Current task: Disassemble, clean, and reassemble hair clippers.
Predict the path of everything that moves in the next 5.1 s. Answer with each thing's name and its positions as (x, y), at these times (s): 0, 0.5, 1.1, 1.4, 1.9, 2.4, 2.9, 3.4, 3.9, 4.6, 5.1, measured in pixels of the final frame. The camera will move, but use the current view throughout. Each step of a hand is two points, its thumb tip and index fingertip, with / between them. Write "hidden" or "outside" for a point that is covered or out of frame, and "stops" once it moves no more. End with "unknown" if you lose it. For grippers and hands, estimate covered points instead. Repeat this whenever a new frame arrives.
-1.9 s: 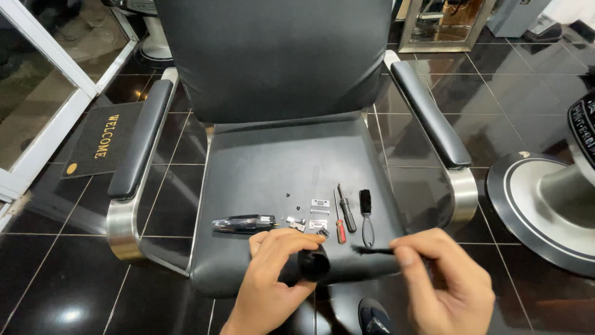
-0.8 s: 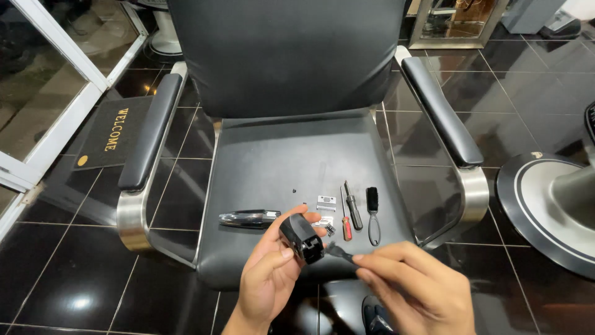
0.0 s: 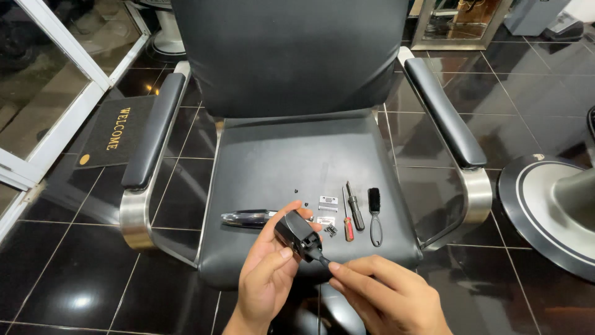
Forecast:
small thin black cleaning brush: (323, 260) (322, 260) (320, 262) (327, 265) (325, 258) (324, 264) (332, 255) (328, 255) (333, 256) (334, 258) (337, 252)
left hand: (286, 252)/(298, 204) (299, 250)/(305, 204) (294, 250)/(303, 214) (292, 249)/(303, 212) (293, 250)/(303, 208) (292, 247)/(304, 208) (293, 247)/(302, 208) (295, 248)/(304, 209) stops
right hand: (334, 284)/(333, 262) (333, 285)/(329, 262) (335, 285)/(331, 263) (341, 277)/(341, 262) (339, 276)/(338, 261) (337, 282)/(337, 266) (345, 277)/(347, 261) (339, 275)/(341, 260) (347, 274)/(349, 260) (347, 272)/(352, 261) (348, 263)/(353, 255)

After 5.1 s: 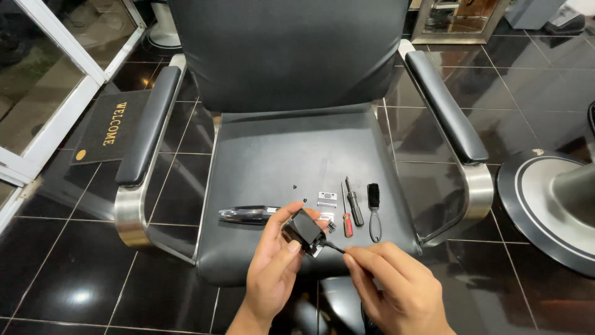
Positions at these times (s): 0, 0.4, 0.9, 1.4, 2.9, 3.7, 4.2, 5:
black clipper head housing: (304, 232) (306, 231) (306, 231) (306, 230) (309, 233) (310, 235) (315, 238) (324, 228)
small thin black cleaning brush: (336, 248) (336, 246) (335, 247) (334, 247) (330, 259) (339, 255) (336, 258) hidden
left hand: (295, 244)/(302, 204) (299, 244)/(304, 207) (303, 241)/(304, 205) (304, 241)/(302, 204) (301, 245)/(305, 204) (303, 248)/(300, 200) (308, 253)/(308, 200) (327, 244)/(311, 221)
right hand: (347, 258)/(351, 250) (348, 256)/(352, 249) (346, 261)/(350, 250) (346, 269)/(347, 253) (343, 269)/(345, 259) (354, 264)/(357, 255) (349, 269)/(351, 258) (329, 240)/(330, 242)

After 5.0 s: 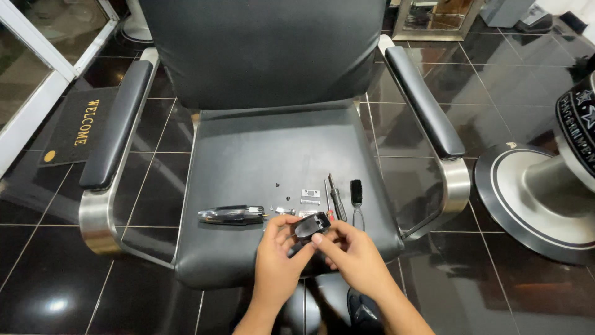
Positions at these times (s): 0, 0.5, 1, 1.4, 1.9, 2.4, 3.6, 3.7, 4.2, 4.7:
black clipper head housing: (311, 225) (302, 223) (280, 215) (231, 199) (238, 196) (253, 198) stops
small thin black cleaning brush: hidden hidden hidden hidden hidden hidden hidden (321, 235) (326, 238) (361, 247)
hair clipper body: (232, 216) (232, 216) (232, 216) (232, 216) (232, 216) (225, 222) (279, 265) (289, 272) (303, 270) (300, 263)
left hand: (315, 242)/(298, 219) (304, 238)/(291, 215) (282, 230)/(274, 203) (244, 205)/(222, 191) (249, 202)/(228, 194) (245, 234)/(234, 207) (305, 260)/(301, 238) (315, 270)/(306, 239) (329, 280)/(320, 253) (327, 279)/(316, 252)
right hand: (317, 238)/(318, 240) (304, 232)/(311, 230) (285, 229)/(293, 205) (269, 229)/(268, 206) (273, 228)/(273, 205) (284, 231)/(285, 209) (327, 233)/(321, 227) (331, 239)/(325, 228) (330, 242)/(330, 231) (378, 247)/(374, 242)

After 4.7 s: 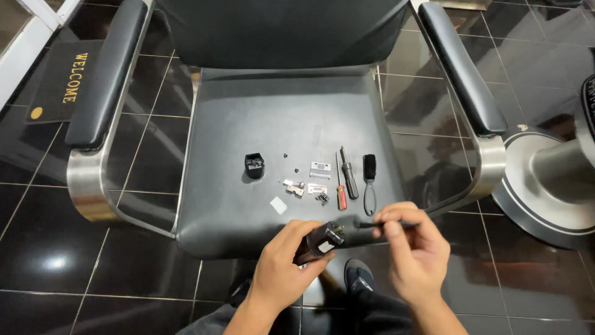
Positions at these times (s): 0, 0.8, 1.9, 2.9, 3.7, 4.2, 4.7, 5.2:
small thin black cleaning brush: (370, 224) (358, 232) (344, 250) (345, 239) (340, 239) (355, 215) (362, 219) (350, 233)
hair clipper body: (316, 244) (322, 239) (323, 237) (317, 231) (322, 240) stops
left hand: (331, 255)/(320, 227) (323, 253)/(316, 221) (325, 250)/(317, 222) (325, 247)/(313, 212) (331, 256)/(326, 220) (331, 254)/(326, 219) (327, 255)/(322, 219) (323, 256)/(328, 224)
right hand: (389, 224)/(385, 219) (388, 234)/(377, 232) (372, 247)/(360, 247) (373, 234)/(362, 235) (357, 235)/(348, 232) (370, 221)/(366, 215) (386, 219)/(375, 218) (374, 229)/(363, 229)

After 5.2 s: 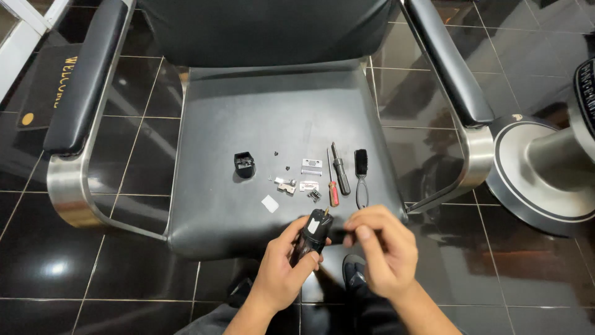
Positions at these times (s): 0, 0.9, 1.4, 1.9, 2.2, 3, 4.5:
small thin black cleaning brush: (340, 231) (328, 239) (336, 226) (335, 239) (337, 232) (330, 241) (331, 229)
hair clipper body: (311, 239) (306, 252) (303, 254) (305, 254) (302, 258) (299, 259) (300, 264)
left hand: (315, 255)/(320, 222) (300, 245)/(315, 225) (304, 241)/(315, 233) (301, 239)/(321, 242) (301, 239)/(326, 237) (291, 235)/(322, 241) (292, 235)/(322, 251)
right hand: (364, 227)/(353, 227) (346, 234)/(338, 233) (356, 226)/(347, 222) (357, 234)/(346, 232) (361, 228)/(350, 227) (353, 234)/(343, 235) (352, 229)/(342, 230)

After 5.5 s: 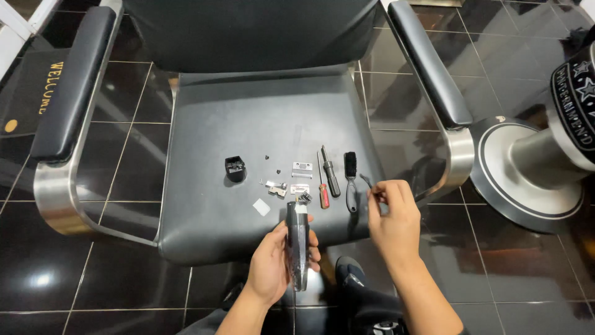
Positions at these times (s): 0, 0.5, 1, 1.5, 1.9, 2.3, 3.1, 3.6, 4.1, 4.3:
small thin black cleaning brush: (369, 186) (366, 183) (349, 192) stops
hair clipper body: (297, 245) (297, 245) (264, 227) (250, 212) (226, 205) (223, 207) (219, 204) (213, 204) stops
red-handled screwdriver: (323, 189) (323, 189) (323, 189) (324, 190) (331, 180) (341, 182) (300, 219) (302, 217) (311, 222) (308, 217)
left hand: (283, 227)/(310, 219) (284, 225)/(311, 218) (245, 211)/(272, 201) (225, 210)/(251, 205) (213, 207)/(229, 198) (205, 208)/(227, 201) (199, 206)/(227, 195) (196, 206)/(214, 194) (208, 208)/(208, 191) (208, 206)/(206, 191)
right hand: (370, 192)/(376, 189) (364, 199)/(368, 194) (346, 204)/(349, 197) (318, 205)/(330, 199) (331, 195)/(338, 184) (353, 195)/(344, 191) (317, 227)/(309, 215) (321, 221)/(312, 215) (326, 217)/(325, 240) (321, 219)/(321, 236)

